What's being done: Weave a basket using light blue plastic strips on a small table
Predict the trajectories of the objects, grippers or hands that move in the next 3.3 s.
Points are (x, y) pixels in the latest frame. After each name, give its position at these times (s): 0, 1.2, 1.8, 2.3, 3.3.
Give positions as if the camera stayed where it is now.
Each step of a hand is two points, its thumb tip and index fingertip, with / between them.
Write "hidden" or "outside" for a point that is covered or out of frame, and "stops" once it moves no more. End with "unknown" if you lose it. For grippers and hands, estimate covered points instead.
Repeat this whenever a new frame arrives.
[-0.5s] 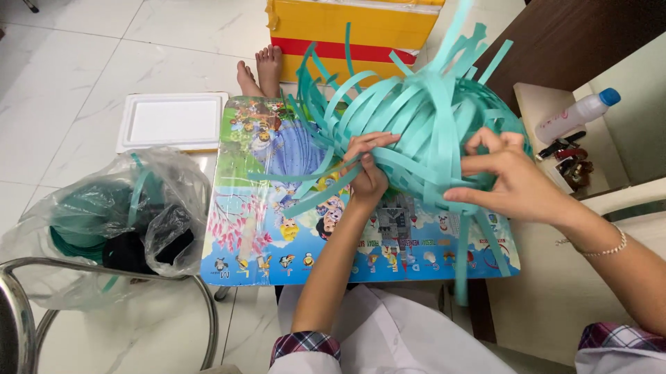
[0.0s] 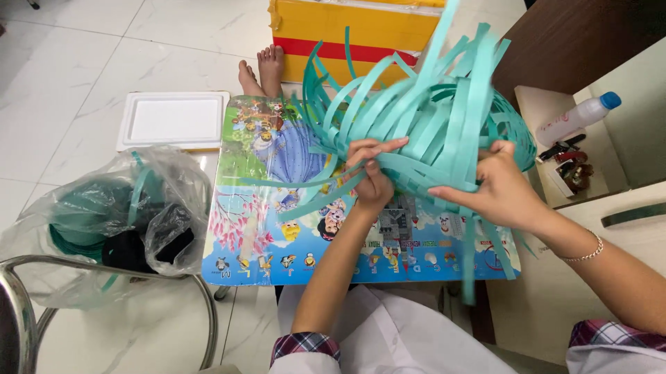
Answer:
light blue woven plastic strip basket: (425, 137) (473, 147) (483, 151) (490, 154) (498, 153)
left hand: (368, 155)/(381, 157) (553, 132)/(543, 107) (554, 148)/(549, 114) (548, 165)/(552, 132) (563, 163)/(553, 144)
right hand: (434, 200)/(464, 201) (529, 168)/(522, 144) (585, 145)/(553, 141) (574, 179)/(567, 150) (561, 175)/(568, 152)

